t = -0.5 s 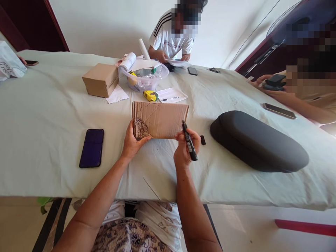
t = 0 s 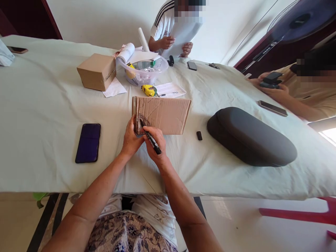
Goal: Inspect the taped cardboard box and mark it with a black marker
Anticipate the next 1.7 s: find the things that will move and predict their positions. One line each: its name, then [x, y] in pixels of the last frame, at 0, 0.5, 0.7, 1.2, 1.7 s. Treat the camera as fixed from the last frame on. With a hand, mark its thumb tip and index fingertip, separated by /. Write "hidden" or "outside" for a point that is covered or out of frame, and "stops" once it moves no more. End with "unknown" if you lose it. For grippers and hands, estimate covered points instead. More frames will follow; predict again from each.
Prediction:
black marker: [152, 142] [156, 138] [153, 138] [189, 130] [173, 140]
right hand: [145, 135]/[142, 130] [147, 138]/[144, 135] [145, 138]/[142, 134] [186, 133]/[187, 122] [176, 139]/[170, 134]

